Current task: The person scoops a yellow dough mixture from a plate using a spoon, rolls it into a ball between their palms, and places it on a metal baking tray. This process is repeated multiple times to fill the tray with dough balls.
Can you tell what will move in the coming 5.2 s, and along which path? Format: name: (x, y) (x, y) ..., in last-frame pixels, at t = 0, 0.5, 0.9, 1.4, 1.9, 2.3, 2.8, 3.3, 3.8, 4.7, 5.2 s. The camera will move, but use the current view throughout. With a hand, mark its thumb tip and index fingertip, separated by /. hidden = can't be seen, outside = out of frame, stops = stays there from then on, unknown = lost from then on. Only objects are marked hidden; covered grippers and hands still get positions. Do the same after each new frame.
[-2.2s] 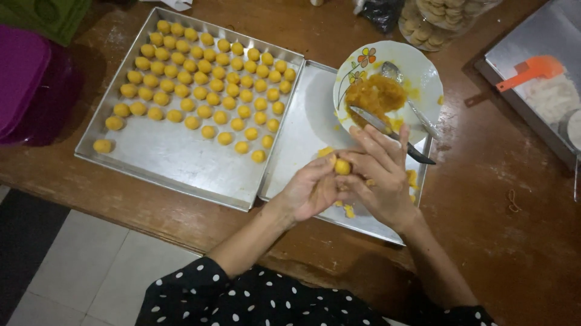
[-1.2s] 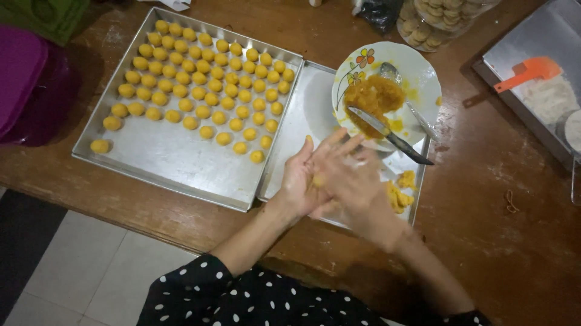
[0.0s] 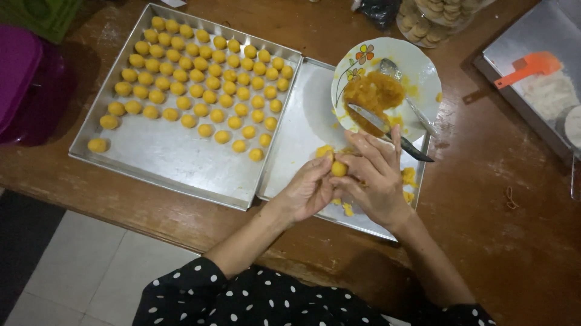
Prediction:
yellow dough ball: (339, 168) (253, 159) (244, 168) (252, 171) stops
crumbly yellow dough lump: (406, 186) (406, 186) (406, 186) (406, 186) (406, 186) (406, 186) (372, 167) (381, 166) (383, 172) (376, 171) (358, 160)
left hand: (334, 154)/(348, 155) (335, 154)/(356, 154) (329, 155)/(348, 152) (332, 156)/(351, 152) (338, 153)/(352, 147) (329, 129)/(335, 116) (347, 157)/(354, 145) (346, 155)/(357, 148) (346, 156)/(357, 150) (339, 150)/(351, 141) (318, 135)/(342, 129)
right hand: (327, 179)/(337, 155) (248, 171)/(243, 151) (242, 177)/(240, 163) (253, 167)/(242, 163) (377, 139)/(366, 133) (370, 169)/(362, 165) (375, 219)/(384, 170) (383, 221)/(394, 174) (390, 203)/(396, 175) (385, 203)/(396, 159) (324, 188)/(330, 165)

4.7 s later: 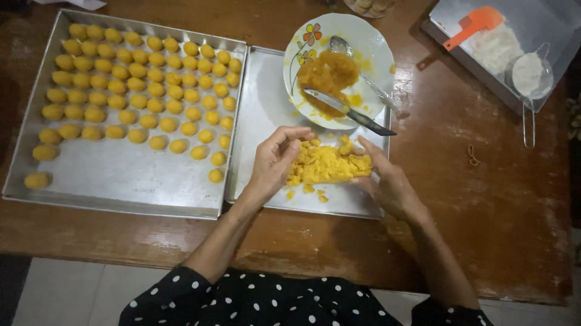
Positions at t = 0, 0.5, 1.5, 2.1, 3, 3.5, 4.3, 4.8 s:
crumbly yellow dough lump: (327, 165) (293, 167) (296, 166) (305, 168) (303, 166) (301, 174) (304, 174) (307, 173)
left hand: (299, 140)/(310, 129) (272, 130)/(298, 118) (292, 161)/(300, 145) (296, 161)/(294, 136) (305, 146)/(290, 111) (309, 144)/(299, 114) (312, 161)/(310, 137) (304, 165)/(305, 151)
right hand: (356, 183)/(360, 138) (290, 182)/(292, 157) (301, 174)/(301, 159) (342, 166)/(355, 140) (318, 154)/(304, 131) (312, 147)/(293, 133) (315, 188)/(309, 138) (316, 160)/(310, 144)

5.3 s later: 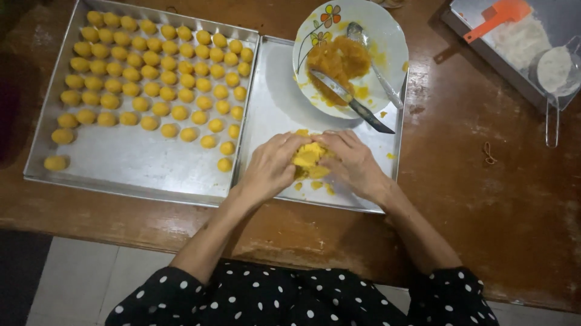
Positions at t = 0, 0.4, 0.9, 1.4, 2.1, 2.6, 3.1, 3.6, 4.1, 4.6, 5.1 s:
crumbly yellow dough lump: (310, 159) (311, 156) (312, 154) (307, 147) (304, 150) (306, 147) (314, 150) (318, 144) (329, 154) (327, 148) (331, 151)
left hand: (290, 165)/(310, 144) (300, 172)/(304, 137) (297, 194)/(311, 143) (300, 159)/(310, 135) (288, 152)/(300, 139) (290, 162)/(301, 133) (297, 167)/(307, 137) (304, 166)/(312, 139) (313, 172)/(315, 143) (302, 162)/(315, 139) (324, 140)/(335, 128)
right hand: (317, 163)/(315, 139) (318, 191)/(315, 136) (329, 203)/(318, 144) (312, 167)/(316, 137) (308, 152)/(310, 138) (309, 161)/(309, 136) (319, 168)/(317, 137) (325, 178)/(329, 138) (344, 167)/(345, 142) (346, 162)/(348, 138) (344, 159)/(342, 141)

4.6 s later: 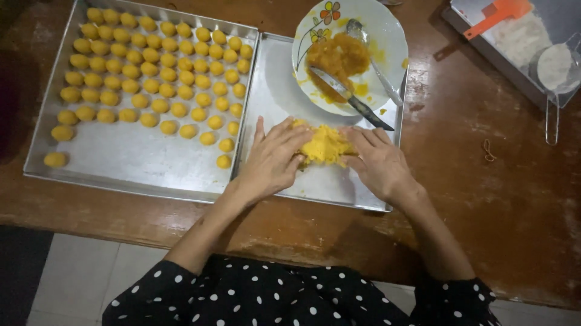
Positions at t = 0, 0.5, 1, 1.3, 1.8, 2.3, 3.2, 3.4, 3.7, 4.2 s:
small yellow dough piece: hidden hidden (348, 137) (332, 133) (323, 131) (315, 133) (310, 129) (314, 127) (314, 124) (320, 122)
left hand: (301, 161)/(313, 137) (322, 138)/(334, 126) (326, 135)/(334, 120) (324, 131)/(329, 118) (332, 143)/(332, 113) (321, 141)/(324, 105) (313, 138)/(321, 102) (307, 131)/(318, 115) (310, 133)/(320, 107) (318, 134)/(322, 103)
right hand: (345, 160)/(346, 137) (342, 157)/(340, 139) (348, 146)/(351, 117) (332, 148)/(335, 130) (331, 133)/(331, 127) (327, 137)/(326, 126) (316, 124)/(312, 119) (316, 131)/(315, 112) (315, 129)/(317, 113) (328, 121)/(328, 121)

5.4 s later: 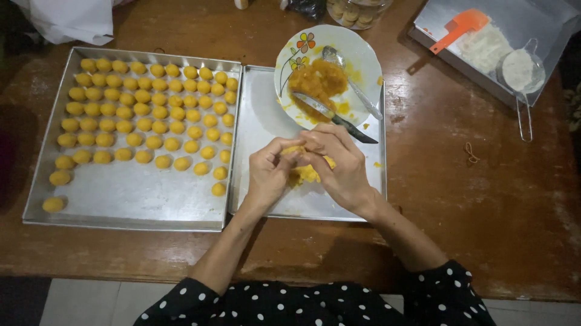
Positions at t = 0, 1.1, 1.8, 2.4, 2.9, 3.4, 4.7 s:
small yellow dough piece: (298, 149) (306, 149) (304, 149) (307, 147) (296, 143) (291, 137) (280, 127)
black-handled knife: (335, 118) (335, 118) (335, 118) (335, 118) (332, 116) (342, 108) (333, 111)
left hand: (300, 150)/(304, 139) (301, 152)/(309, 126) (302, 156)/(301, 122) (300, 153)/(303, 131) (287, 145)/(292, 130) (279, 137)/(288, 124) (270, 138)/(272, 116)
right hand: (307, 150)/(305, 135) (308, 148)/(308, 151) (310, 143)/(302, 142) (311, 142)/(305, 130) (334, 134)/(337, 122) (362, 122)/(349, 111) (340, 117)/(339, 119)

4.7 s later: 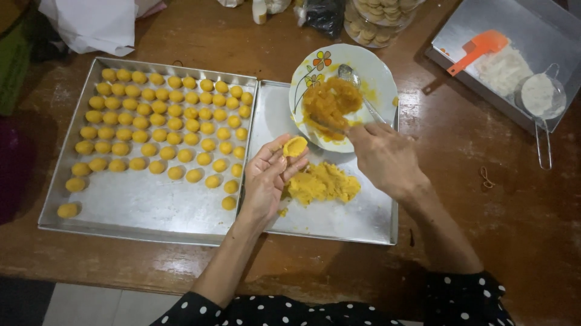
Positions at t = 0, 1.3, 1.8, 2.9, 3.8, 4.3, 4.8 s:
small yellow dough piece: (295, 147) (290, 144) (288, 143) (291, 147) (307, 161) (310, 168) (314, 171)
black-handled knife: (349, 132) (339, 137) (340, 145) (335, 157) (338, 136) stops
left hand: (285, 158)/(287, 136) (279, 154)/(281, 132) (278, 154)/(279, 131) (284, 154)/(282, 136) (300, 165)/(301, 144) (307, 169)/(306, 147) (314, 172)/(317, 152)
right hand: (356, 139)/(354, 141) (352, 147)/(344, 143) (353, 150)/(342, 147) (349, 166)/(344, 162) (317, 174)/(315, 150) (318, 176)/(312, 157) (321, 174)/(315, 164)

